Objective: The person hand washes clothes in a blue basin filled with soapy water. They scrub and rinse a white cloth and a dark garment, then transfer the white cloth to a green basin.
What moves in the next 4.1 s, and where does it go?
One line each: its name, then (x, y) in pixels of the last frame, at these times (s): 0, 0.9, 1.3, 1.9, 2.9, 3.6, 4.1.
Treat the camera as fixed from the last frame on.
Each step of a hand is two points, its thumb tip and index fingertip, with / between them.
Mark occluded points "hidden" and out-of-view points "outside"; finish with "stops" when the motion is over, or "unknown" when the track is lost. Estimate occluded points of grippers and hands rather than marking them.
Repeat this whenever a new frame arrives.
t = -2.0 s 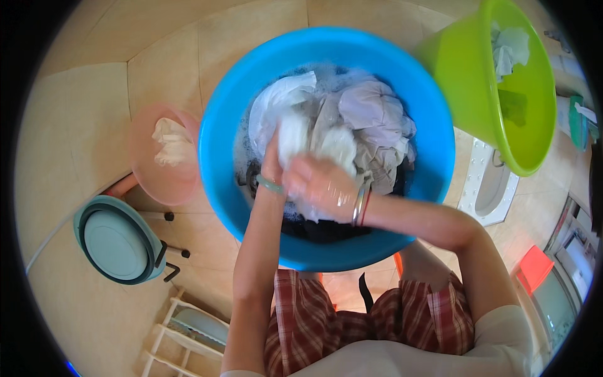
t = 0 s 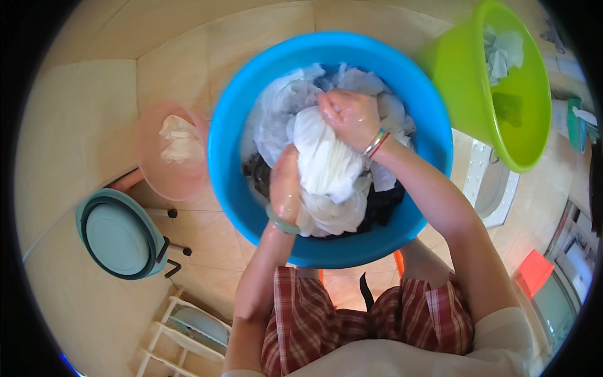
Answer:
large white garment: (325, 158) (292, 168) (271, 163) (307, 160) (312, 162) (309, 152) (299, 159)
left hand: (291, 142)/(306, 138) (306, 211)/(305, 193) (171, 200)/(160, 190) (261, 135)/(299, 134) (288, 148)/(302, 142) (276, 157)/(287, 146) (291, 186)/(263, 149)
right hand: (321, 101)/(327, 106) (359, 187)/(330, 167) (342, 143)/(343, 112) (273, 243)/(263, 226) (303, 133)/(310, 136) (274, 214)/(276, 203) (302, 160)/(309, 153)

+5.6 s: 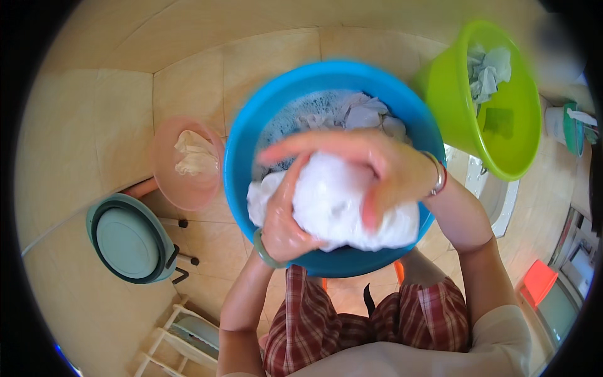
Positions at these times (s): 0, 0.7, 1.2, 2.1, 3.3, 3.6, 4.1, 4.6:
large white garment: (334, 203) (302, 184) (310, 163) (323, 163) (338, 191) (346, 182) (343, 191) (338, 197)
left hand: (343, 234)/(302, 156) (304, 154)/(294, 143) (308, 145)/(286, 120) (335, 167)/(332, 133) (364, 166)/(357, 152) (355, 192)/(374, 169) (364, 194)/(368, 173) (363, 179)/(354, 163)
right hand: (361, 247)/(274, 149) (304, 151)/(307, 130) (325, 143)/(320, 123) (328, 155)/(314, 115) (317, 141)/(325, 135) (352, 115)/(309, 85) (323, 164)/(315, 161) (307, 151)/(311, 154)

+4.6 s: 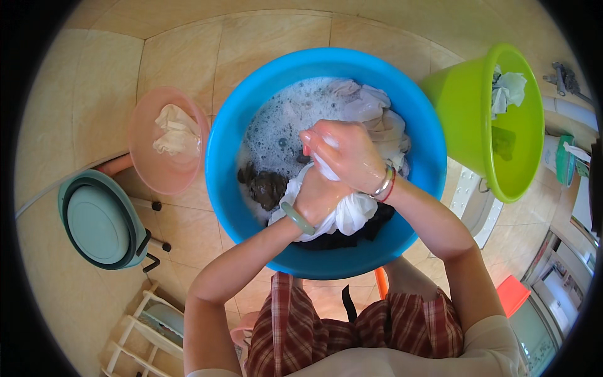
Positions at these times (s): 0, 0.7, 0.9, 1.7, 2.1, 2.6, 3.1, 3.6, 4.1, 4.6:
large white garment: (332, 198) (315, 176) (316, 177) (333, 200) (331, 203) (317, 217) (328, 221) (332, 223) (335, 223) (327, 227)
left hand: (359, 181)/(351, 162) (273, 160)/(307, 149) (283, 164)/(306, 150) (318, 177)/(340, 163) (318, 164)/(339, 152) (326, 162)/(342, 151) (326, 179)/(341, 164) (334, 174)/(346, 159) (338, 169)/(347, 154) (344, 183)/(353, 165)
right hand: (305, 143)/(309, 148) (295, 267)/(298, 266) (305, 294)/(302, 281) (348, 142)/(354, 120) (351, 144)/(352, 116) (329, 194)/(319, 128) (418, 158)/(353, 126) (335, 159)/(342, 149) (337, 143)/(328, 107) (361, 157)/(335, 129)

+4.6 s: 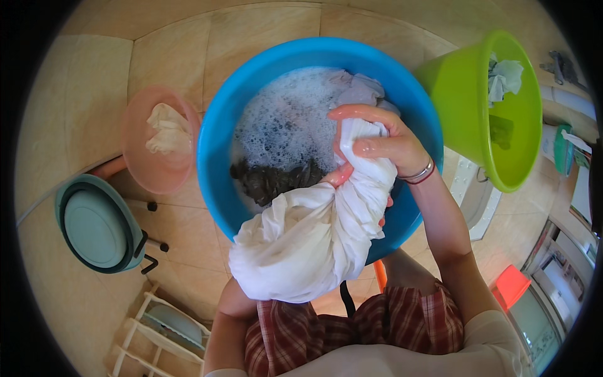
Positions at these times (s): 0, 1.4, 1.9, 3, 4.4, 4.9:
large white garment: (325, 219) (336, 195) (411, 120) (525, 141) (509, 124) (509, 124)
pale lavender-grey garment: (366, 94) (366, 94) (366, 94) (366, 94) (355, 169) (360, 172)
left hand: (342, 174)/(351, 155) (262, 148)/(283, 131) (383, 143)/(334, 82) (527, 127)/(504, 81) (329, 154)/(305, 113) (332, 139)/(324, 101)
right hand: (357, 146)/(330, 119) (376, 204)/(368, 165) (454, 152)/(467, 126) (553, 166)/(557, 171) (326, 239)/(313, 221) (373, 195)/(378, 187)

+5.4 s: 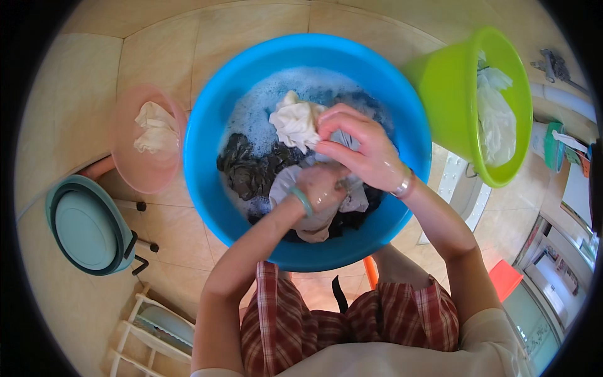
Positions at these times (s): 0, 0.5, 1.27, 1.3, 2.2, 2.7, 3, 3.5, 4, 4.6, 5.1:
pale lavender-grey garment: (318, 200) (347, 161) stops
cream padded bra: (297, 123) (294, 125) (293, 129) (298, 126) (288, 112) (284, 114) (313, 152) (313, 165) stops
left hand: (343, 191)/(347, 169) (285, 131)/(274, 120) (297, 143)/(296, 133) (314, 149)/(312, 137) (250, 112)/(246, 112) (274, 112)/(285, 105) (305, 135)/(325, 130) (296, 141)/(317, 136) stops
right hand: (321, 149)/(326, 140) (330, 129)/(339, 117) (318, 117)/(315, 112) (314, 122)/(306, 118) (332, 88)/(327, 92) (285, 151)/(299, 145) (306, 128)/(313, 129) (295, 126)/(304, 131) (293, 126)/(301, 132) (290, 124)/(298, 128) (292, 123)/(298, 128)

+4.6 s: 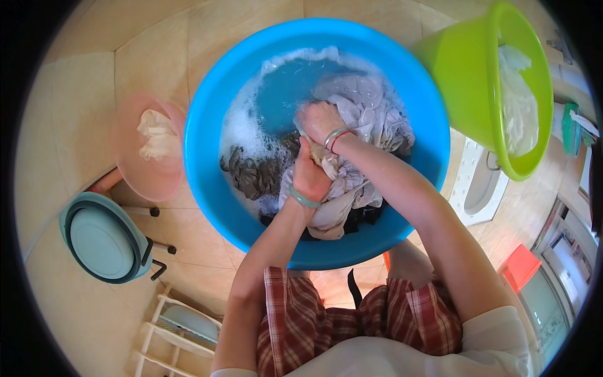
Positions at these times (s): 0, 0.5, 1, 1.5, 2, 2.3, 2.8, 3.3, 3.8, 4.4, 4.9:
cream padded bra: (324, 156) (324, 154) (319, 159) (320, 138) (315, 147) (316, 156) (313, 147) (312, 142) (307, 145) (296, 150) (292, 123)
left hand: (304, 136)/(324, 127) (303, 138)/(325, 129) (300, 137)/(321, 128) (300, 141)/(322, 133) (285, 146)/(304, 132) (300, 139)/(321, 130) (289, 142)/(315, 131) (283, 133)/(306, 119) (281, 146)/(299, 136) (273, 126)/(300, 115) (258, 132)/(289, 119)
right hand: (298, 116)/(307, 119) (300, 115)/(306, 119) (299, 122)/(307, 129) (295, 148)/(303, 150) (288, 165)/(297, 160) (304, 120)/(312, 123) (307, 108)/(311, 111) (283, 169)/(288, 163) (284, 164)/(287, 159) (275, 187)/(275, 174) (314, 81)/(322, 81)

